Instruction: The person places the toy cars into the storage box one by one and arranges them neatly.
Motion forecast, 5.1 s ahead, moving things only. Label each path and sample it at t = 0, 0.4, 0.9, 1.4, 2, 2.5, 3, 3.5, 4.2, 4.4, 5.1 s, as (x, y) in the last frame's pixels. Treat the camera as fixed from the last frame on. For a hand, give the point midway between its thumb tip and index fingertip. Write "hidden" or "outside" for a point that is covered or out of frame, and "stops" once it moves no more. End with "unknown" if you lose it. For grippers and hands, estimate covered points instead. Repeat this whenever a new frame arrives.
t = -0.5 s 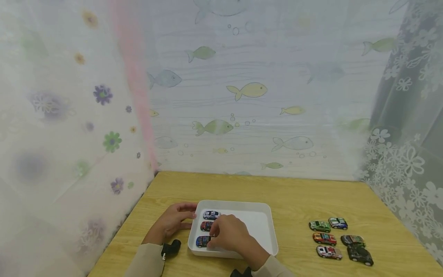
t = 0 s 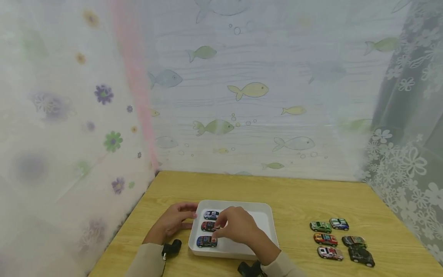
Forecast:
green toy car: (320, 227) (320, 227) (320, 227) (320, 227) (320, 227) (320, 227) (320, 227) (320, 227) (319, 228) (318, 227) (309, 214)
right hand: (213, 232) (227, 225) (252, 220) (272, 213) (294, 207) (311, 213) (318, 221) (318, 225) (316, 226) (316, 226) (307, 215)

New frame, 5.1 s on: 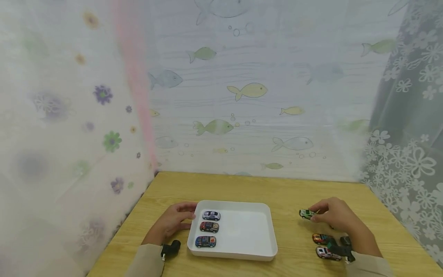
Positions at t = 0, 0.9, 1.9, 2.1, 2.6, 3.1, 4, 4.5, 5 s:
green toy car: (309, 215) (281, 201) (254, 205) (250, 208) (245, 214) (242, 220) (236, 221) stops
right hand: (307, 215) (280, 201) (254, 205) (250, 208) (245, 214) (242, 219) (238, 220) stops

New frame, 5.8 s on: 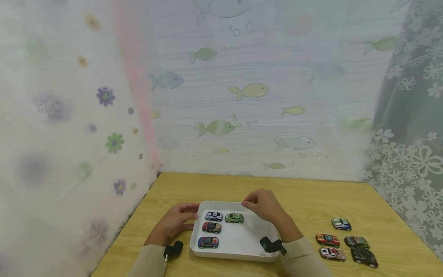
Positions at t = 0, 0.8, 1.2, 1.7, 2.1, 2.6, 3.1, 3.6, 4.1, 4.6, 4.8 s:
orange and red toy car: (328, 240) (328, 240) (328, 240) (328, 240) (328, 240) (328, 240) (328, 240) (324, 236) (320, 233) (312, 227) (307, 224)
right hand: (240, 204) (260, 193) (280, 196) (296, 201) (304, 212) (315, 226) (320, 234) (320, 236) (316, 233) (306, 227) (301, 224)

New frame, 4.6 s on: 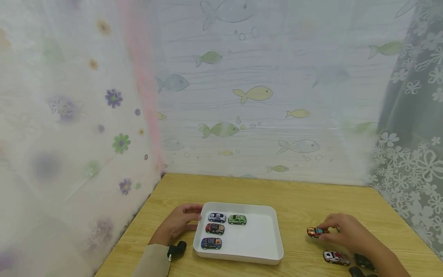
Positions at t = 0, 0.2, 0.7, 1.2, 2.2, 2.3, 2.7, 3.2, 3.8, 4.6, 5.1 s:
orange and red toy car: (318, 232) (313, 230) (299, 224) (285, 219) (259, 215) (257, 215) (248, 214) (241, 220) (238, 226) (238, 230) (238, 230)
right hand: (315, 235) (310, 232) (296, 226) (282, 221) (257, 217) (255, 217) (246, 216) (240, 221) (237, 227) (237, 232) (237, 232)

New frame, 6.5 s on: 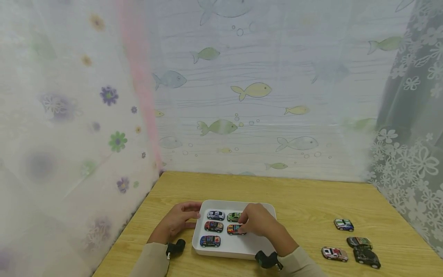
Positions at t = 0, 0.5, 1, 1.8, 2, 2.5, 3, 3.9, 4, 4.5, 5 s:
white and red toy car: (335, 254) (335, 254) (335, 254) (335, 254) (335, 254) (335, 254) (335, 254) (333, 254) (332, 254) (327, 254) (319, 252)
right hand: (236, 228) (240, 223) (253, 221) (280, 227) (286, 229) (303, 236) (323, 246) (331, 255) (330, 255) (326, 255) (318, 253)

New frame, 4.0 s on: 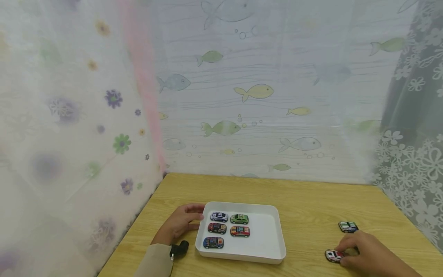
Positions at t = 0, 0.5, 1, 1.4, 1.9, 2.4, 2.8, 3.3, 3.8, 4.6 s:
white and red toy car: (337, 256) (332, 256) (324, 254) (321, 253) (309, 252) (309, 249) (304, 235) (286, 223) (265, 213) (243, 224)
right hand: (336, 258) (332, 258) (323, 256) (319, 256) (308, 255) (308, 252) (302, 240) (285, 226) (265, 216) (242, 226)

